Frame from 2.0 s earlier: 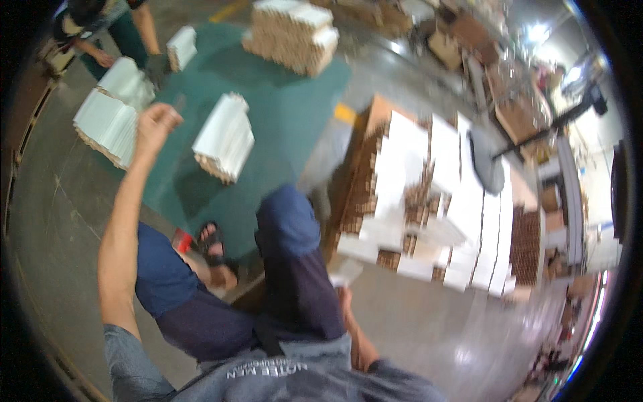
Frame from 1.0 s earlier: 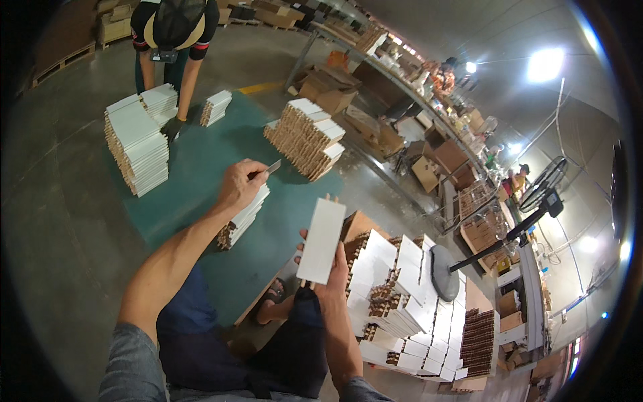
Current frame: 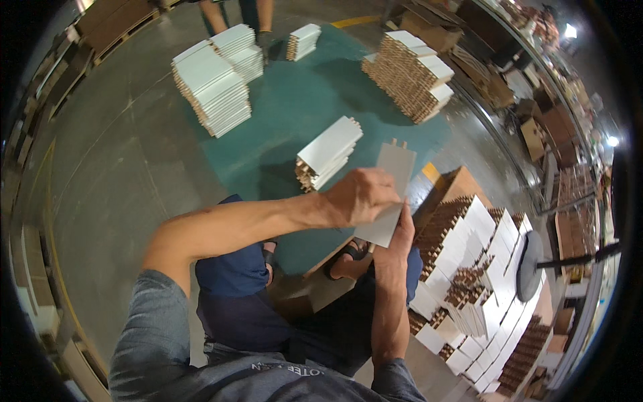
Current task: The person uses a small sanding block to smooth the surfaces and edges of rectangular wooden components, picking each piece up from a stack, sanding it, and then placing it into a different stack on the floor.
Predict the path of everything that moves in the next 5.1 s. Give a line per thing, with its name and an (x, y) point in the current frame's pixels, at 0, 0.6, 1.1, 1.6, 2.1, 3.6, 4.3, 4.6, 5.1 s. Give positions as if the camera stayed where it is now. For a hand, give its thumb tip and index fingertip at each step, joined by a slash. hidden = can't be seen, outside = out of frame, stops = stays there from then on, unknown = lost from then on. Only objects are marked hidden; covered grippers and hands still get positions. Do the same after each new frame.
small flat gray sanding blade: (399, 200) (394, 164) (384, 153) (388, 165) (389, 205) (380, 176) (374, 219) (374, 246) (373, 258)
white wooden slat with dowels: (387, 194) (381, 196) (371, 199) (374, 196) (381, 195) (370, 210) (368, 211) (378, 208) (393, 207)
left hand: (391, 203)/(395, 199) (382, 169)/(389, 164) (376, 158)/(376, 157) (377, 170)/(386, 169) (379, 210)/(380, 207) (363, 180)/(368, 175) (366, 217)/(379, 214) (362, 242)/(375, 242) (359, 253)/(370, 251)
right hand: (405, 198)/(389, 188) (400, 199)/(380, 191) (393, 198)/(373, 189) (394, 199)/(370, 190) (398, 198)/(380, 183) (400, 194)/(375, 176) (396, 192)/(373, 177) (403, 192)/(381, 171) (420, 192)/(404, 166)

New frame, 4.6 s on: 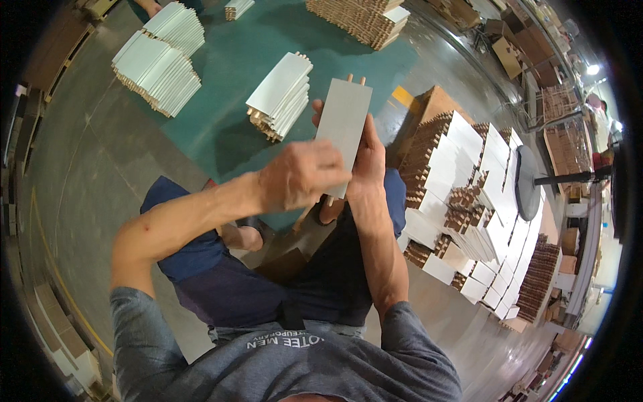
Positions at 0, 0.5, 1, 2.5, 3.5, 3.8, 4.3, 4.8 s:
small flat gray sanding blade: (347, 178) (347, 192) (341, 146) hidden hidden (305, 53) (317, 73) (314, 76)
white wooden slat with dowels: (342, 136) (360, 131) (335, 140) (293, 82) (276, 81) stops
white wooden slat with dowels: hidden hidden hidden hidden (391, 232) (391, 232) (389, 238) (376, 268)
left hand: (332, 176)/(347, 173) (331, 189)/(342, 184) (328, 145)/(342, 139) (343, 159)/(333, 147) (275, 57)/(282, 41) (291, 64)/(295, 52) (302, 84)/(306, 74) (305, 84)/(312, 74)
right hand: (368, 113)/(337, 94) (389, 110)/(364, 86) (368, 114)/(341, 95) (283, 57)/(325, 55) (382, 259)/(377, 259) (386, 242)/(374, 248) (381, 235)/(374, 237) (368, 283)/(367, 278)

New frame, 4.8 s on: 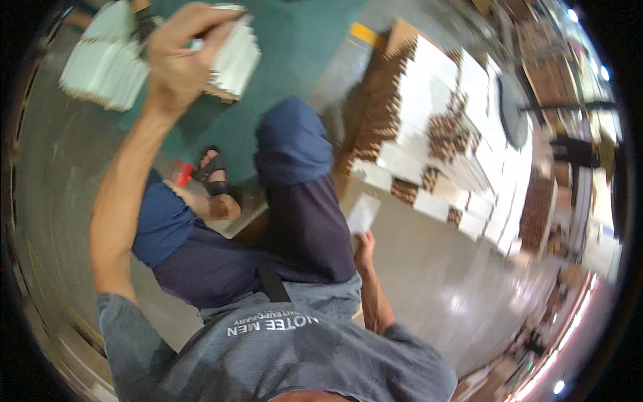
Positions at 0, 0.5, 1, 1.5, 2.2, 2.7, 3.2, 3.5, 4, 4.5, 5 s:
small flat gray sanding blade: (237, 14) outside outside (262, 10) (315, 131) (227, 16) (249, 26) (268, 38) (296, 84) (293, 90) (290, 127)
white wooden slat with dowels: (362, 215) (427, 133) (259, 57) (261, 65) (286, 51) (280, 75) (260, 91) (260, 91) (276, 79) (268, 86) (284, 78)
left hand: (229, 25)/(235, 14) (242, 10)/(242, 1) (210, 7)/outside (243, 27)/(251, 15) (290, 140)/(311, 126) (218, 34)/(219, 26) (229, 39)/(236, 30) (250, 51)/(255, 41) (280, 102)/(288, 93) (269, 89)/(282, 78) (275, 130)/(287, 124)
right hand: (358, 232)/(356, 227) (428, 167)/(424, 115) (317, 58)/(270, 53) (300, 65)/(264, 65) (320, 55)/(282, 49) (302, 60)/(280, 52) (297, 56)/(255, 53) (294, 58)/(259, 57) (312, 54)/(278, 44) (299, 56)/(267, 52) (314, 50)/(282, 40)

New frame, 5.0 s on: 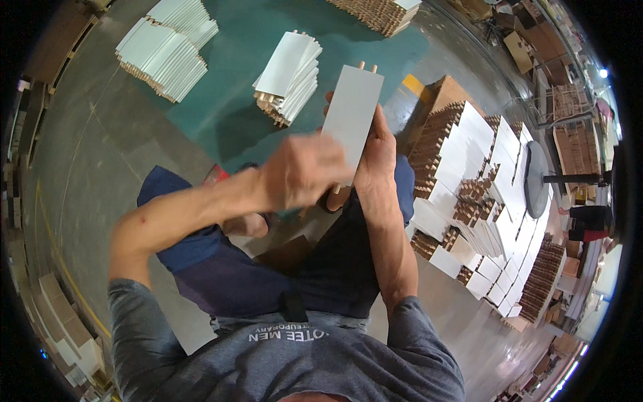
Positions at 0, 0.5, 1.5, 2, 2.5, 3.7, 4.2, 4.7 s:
small flat gray sanding blade: (349, 173) hidden hidden hidden (307, 43) (324, 70) (325, 71) (325, 75)
white wooden slat with dowels: (350, 125) (373, 125) (303, 61) (288, 58) stops
left hand: (335, 172)/(346, 169) (362, 203)/(379, 192) (375, 108)/(380, 95) (348, 73)/(354, 65) (294, 56)/(304, 40) (311, 80)/(314, 69) (311, 83)/(314, 72) (312, 88)/(315, 77)
right hand: (378, 103)/(352, 86) (399, 102)/(361, 99) (316, 47)/(318, 46) (357, 68)/(355, 62) (381, 253)/(377, 252) (381, 222)/(375, 224) (372, 214)/(367, 223) (372, 230)/(371, 229)

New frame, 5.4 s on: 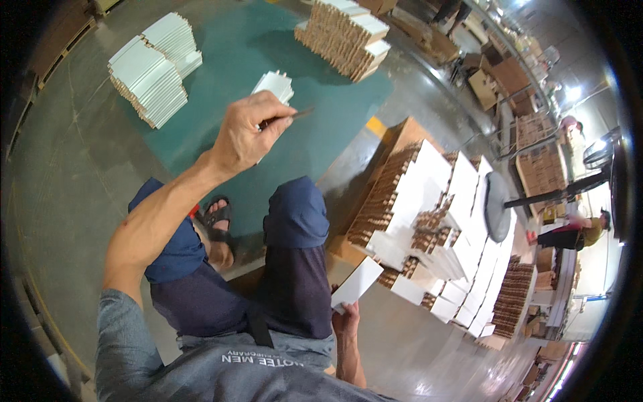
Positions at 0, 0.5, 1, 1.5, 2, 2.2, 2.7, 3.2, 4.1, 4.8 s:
small flat gray sanding blade: (302, 112) (315, 86) (296, 76) (316, 107) (322, 150) (322, 159) (323, 181) (316, 157) (305, 121) (312, 122)
white wooden slat with dowels: (356, 284) (396, 181) (313, 142) (307, 142) (315, 138) (328, 134) (322, 134) (301, 140) (302, 142) (323, 147)
left hand: (288, 120)/(291, 114) (300, 95)/(301, 88) (285, 85)/(288, 80) (303, 111)/(310, 105) (310, 152)/(320, 147) (320, 186)/(325, 183) (298, 172)/(313, 167) (303, 153)/(316, 149) (288, 131)/(303, 121) (293, 130)/(298, 126)
right hand: (346, 303)/(346, 284) (418, 188)/(388, 156) (344, 138)/(313, 128) (332, 139)/(303, 134) (340, 133)/(309, 127) (350, 131)/(316, 121) (345, 129)/(314, 120) (327, 135)/(299, 131) (326, 133)/(295, 132) (350, 134)/(327, 122)

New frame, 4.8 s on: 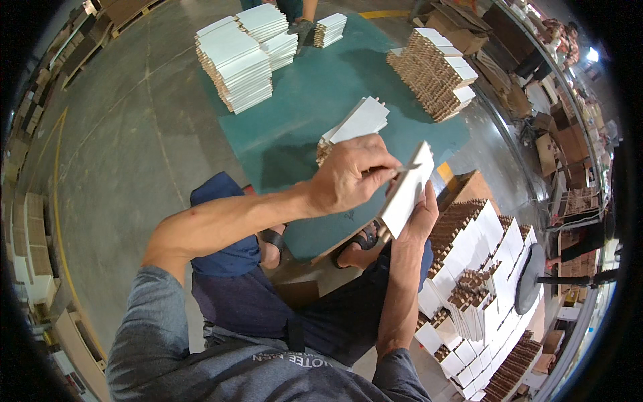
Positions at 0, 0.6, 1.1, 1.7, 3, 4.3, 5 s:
small flat gray sanding blade: (410, 168) (391, 134) (403, 171) (397, 158) (399, 183) hidden hidden
white wooden slat with dowels: (407, 190) (386, 190) (396, 189) (389, 188) (389, 187) (343, 124) (359, 142)
left hand: (390, 170)/(396, 168) (376, 140)/(380, 135) (385, 174)/(396, 173) (378, 166)/(394, 163) (385, 187)/(401, 183) (412, 154)/(416, 149) (361, 114)/(370, 102)
right hand: (430, 181)/(412, 163) (406, 176)/(385, 155) (411, 176)/(389, 163) (405, 173)/(384, 161) (412, 175)/(394, 159) (365, 114)/(384, 112) (425, 290)/(424, 280)

